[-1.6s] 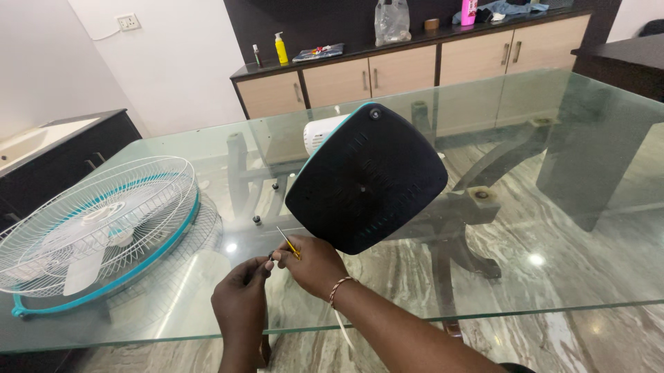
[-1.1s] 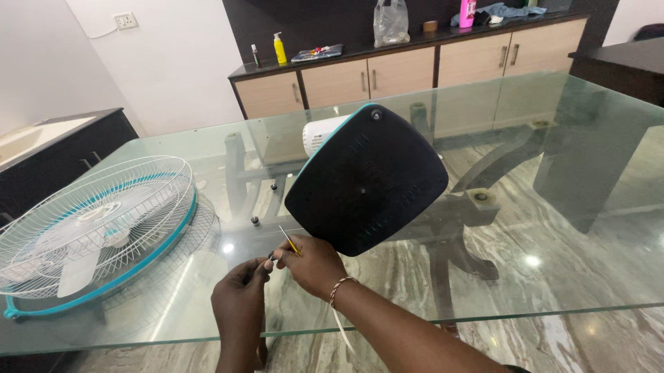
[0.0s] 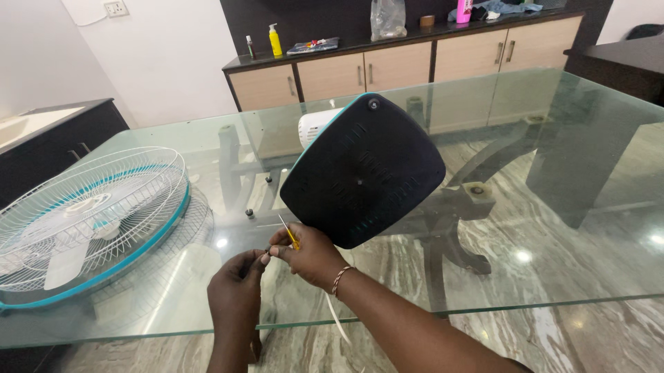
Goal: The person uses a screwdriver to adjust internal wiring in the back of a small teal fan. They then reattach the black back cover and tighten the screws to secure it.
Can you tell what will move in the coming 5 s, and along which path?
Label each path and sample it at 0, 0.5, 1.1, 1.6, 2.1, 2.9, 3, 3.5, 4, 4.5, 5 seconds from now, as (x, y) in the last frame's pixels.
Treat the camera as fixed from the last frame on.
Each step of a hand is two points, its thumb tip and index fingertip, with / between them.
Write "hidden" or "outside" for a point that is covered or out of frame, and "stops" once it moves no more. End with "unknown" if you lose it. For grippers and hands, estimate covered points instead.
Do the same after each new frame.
teal fan body with black base cover: (361, 172) (361, 172) (361, 172) (356, 171) (352, 170) (349, 170) (350, 170) (350, 169) (349, 167) stops
yellow-handled screwdriver: (292, 236) (292, 233) (293, 236) (360, 243) (389, 214) (379, 218) (378, 219) (354, 224) (364, 253) (371, 266) (383, 252)
small black rubber foot with screw: (268, 251) (270, 249) (254, 249) (257, 251) (343, 243) (339, 244) (341, 245) (341, 243) (344, 242) (342, 239) (346, 235)
left hand: (266, 257)/(262, 256) (268, 255)/(264, 256) (255, 253)/(251, 254) (259, 256)/(254, 250) (343, 246)/(337, 241) (339, 248)/(333, 249) (339, 248)/(332, 250) (338, 250)/(335, 246) (340, 250)/(336, 243) (342, 242)/(305, 225) (346, 240)/(300, 214)
right hand: (270, 250)/(274, 247) (274, 247)/(273, 245) (266, 229)/(270, 231) (341, 243)/(349, 241) (371, 206)/(370, 223) (361, 216)/(364, 228) (362, 219)/(363, 228) (365, 231)/(349, 235) (352, 264)/(361, 252) (360, 268)/(365, 252) (363, 251)/(371, 242)

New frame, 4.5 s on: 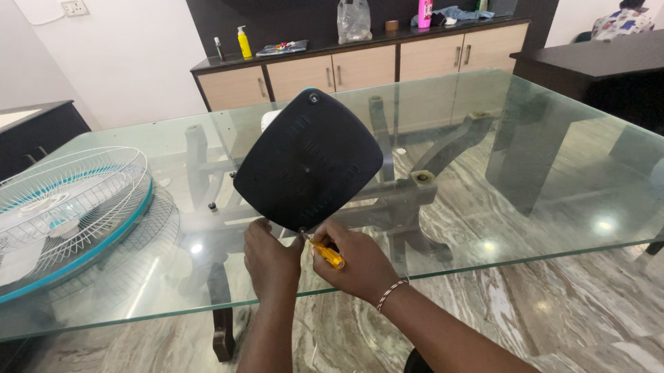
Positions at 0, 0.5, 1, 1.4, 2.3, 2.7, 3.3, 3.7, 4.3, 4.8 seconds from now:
teal fan body with black base cover: (307, 162) (310, 160) (313, 142) (288, 126) (297, 125) (299, 126) (302, 126) stops
yellow-handled screwdriver: (326, 253) (337, 240) (351, 234) (341, 217) (307, 216) (300, 215) (306, 218) (306, 221) (303, 210) (301, 209)
small black rubber foot with screw: (303, 231) (308, 229) (309, 216) (280, 203) (286, 201) (285, 202) (290, 201) stops
left hand: (303, 234)/(266, 220) (309, 233)/(264, 210) (311, 223)/(283, 194) (285, 205)/(263, 187) (288, 208)/(269, 190) (289, 212)/(269, 190) (294, 208)/(274, 188) (295, 208)/(275, 187) stops
right hand: (315, 255)/(321, 241) (318, 239)/(326, 231) (333, 230)/(335, 224) (322, 223)/(327, 213) (295, 221)/(301, 208) (288, 222)/(294, 208) (289, 220)/(300, 211) (296, 226)/(309, 217) (306, 219)/(317, 211) (304, 218)/(318, 209)

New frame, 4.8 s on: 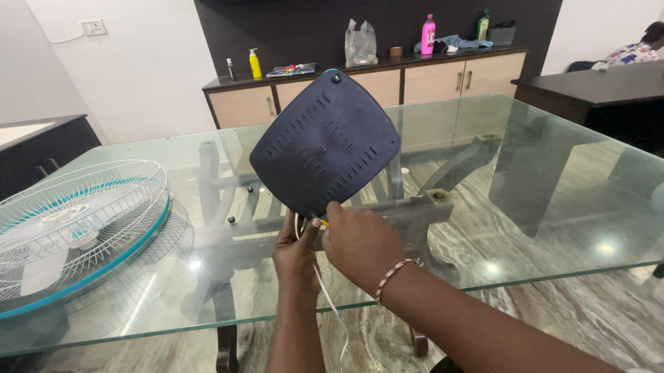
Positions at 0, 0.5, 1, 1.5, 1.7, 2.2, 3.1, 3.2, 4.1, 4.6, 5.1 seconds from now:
left hand: (318, 222)/(299, 201) (318, 222)/(300, 203) (319, 221)/(300, 201) (321, 220)/(301, 201) (321, 220)/(302, 200) (321, 223)/(298, 202) (325, 221)/(312, 202) stops
right hand: (329, 231)/(341, 223) (334, 230)/(341, 214) (319, 223)/(337, 227) (323, 221)/(337, 222) (321, 223)/(336, 226) (331, 221)/(337, 218) (327, 224)/(338, 215) (328, 224)/(338, 216) (336, 226)/(345, 225) (330, 221)/(331, 232) (328, 222)/(340, 224)

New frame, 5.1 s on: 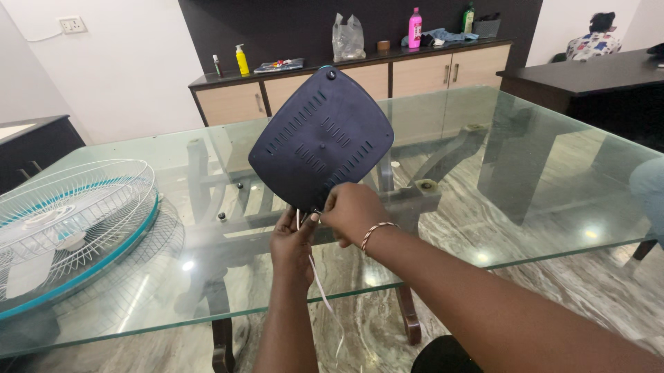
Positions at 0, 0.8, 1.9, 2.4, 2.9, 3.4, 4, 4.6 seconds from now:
teal fan body with black base cover: (321, 140) (321, 138) (323, 137) (325, 137) (324, 139) (325, 139) (329, 140) (334, 142)
yellow-handled screwdriver: (321, 213) (334, 225) (324, 212) (327, 211) (338, 222) (329, 213) (353, 206) (369, 212)
small black rubber foot with screw: (313, 209) (314, 207) (316, 207) (318, 207) (318, 207) (320, 210) (324, 210) (331, 214)
left hand: (316, 216)/(302, 197) (314, 214)/(301, 198) (318, 213)/(303, 195) (319, 214)/(304, 195) (318, 214)/(303, 197) (321, 214)/(305, 200) (323, 216)/(310, 199) (321, 220)/(306, 212)
right hand: (319, 216)/(331, 218) (324, 211)/(325, 216) (332, 216)/(329, 214) (328, 212)/(328, 213) (336, 211)/(331, 216) (329, 216)/(332, 215) (337, 210)/(348, 213) (341, 215)/(351, 224)

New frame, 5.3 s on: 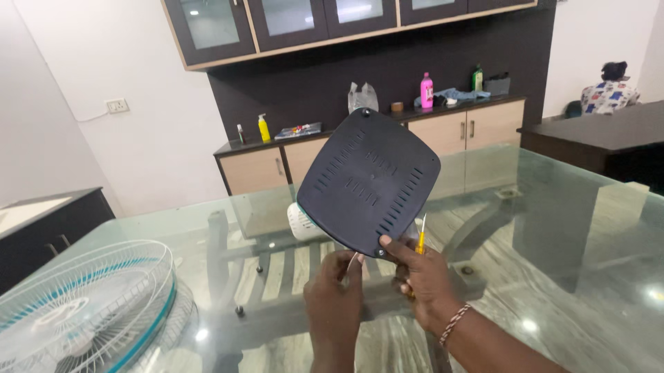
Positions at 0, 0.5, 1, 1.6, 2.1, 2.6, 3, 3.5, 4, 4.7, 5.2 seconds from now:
teal fan body with black base cover: (368, 182) (365, 171) (367, 172) (371, 184) (368, 190) (366, 192) (354, 192) (356, 190) (354, 191) (350, 188) (349, 185)
yellow-handled screwdriver: (421, 240) (425, 218) (424, 222) (425, 238) (421, 248) (414, 252) (413, 249) (395, 287) (387, 286) hidden hidden
small black rubber foot with screw: (381, 253) (383, 233) (385, 237) (384, 255) (379, 268) (372, 275) (368, 272) (362, 268) (360, 269) hidden hidden
left hand: (356, 265)/(351, 262) (329, 224)/(329, 229) (324, 229)/(333, 222) (374, 259)/(358, 238) (383, 276)/(366, 251) (377, 273)/(367, 255) (364, 271)/(352, 252) (363, 272)/(350, 254) (363, 274)/(349, 254) (359, 278)/(345, 257) (354, 272)/(345, 255)
right hand: (386, 243)/(394, 249) (387, 220)/(393, 234) (388, 222)/(393, 232) (387, 240)/(390, 250) (383, 254)/(388, 259) (379, 257)/(388, 267) (401, 266)/(408, 253) (397, 298)/(386, 280) (393, 299)/(385, 289) (364, 282)/(368, 277) (356, 287)/(353, 286)

